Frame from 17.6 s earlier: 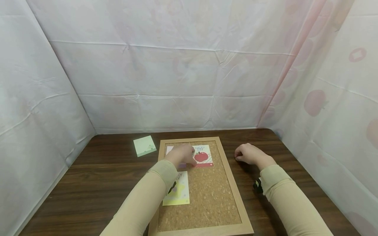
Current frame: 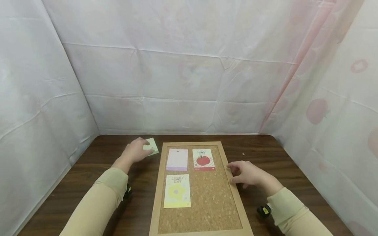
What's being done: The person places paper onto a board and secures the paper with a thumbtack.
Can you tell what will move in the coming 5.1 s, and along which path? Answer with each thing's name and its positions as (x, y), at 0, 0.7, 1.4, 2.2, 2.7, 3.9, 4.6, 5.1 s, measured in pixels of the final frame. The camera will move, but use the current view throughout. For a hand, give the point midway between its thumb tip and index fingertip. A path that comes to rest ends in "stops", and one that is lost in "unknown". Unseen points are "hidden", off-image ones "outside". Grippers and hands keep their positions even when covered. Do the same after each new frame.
light green note paper: (150, 146) (148, 147) (144, 157) (140, 168) (139, 169) (140, 168) (142, 165) (142, 162)
left hand: (148, 147) (145, 159) (139, 170) (134, 174) (135, 163) (137, 168) (136, 164) (132, 158)

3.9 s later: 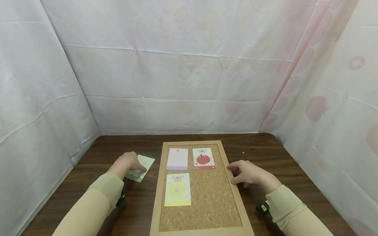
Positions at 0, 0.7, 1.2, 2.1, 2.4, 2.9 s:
light green note paper: (141, 168) (142, 164) (142, 161) (143, 147) (147, 144) (160, 145)
left hand: (138, 167) (137, 164) (133, 157) (136, 141) (140, 139) (150, 138)

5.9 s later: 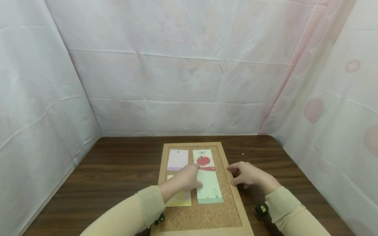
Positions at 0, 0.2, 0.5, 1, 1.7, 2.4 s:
left hand: (200, 180) (200, 181) (200, 182) (199, 179) (200, 181) (196, 197)

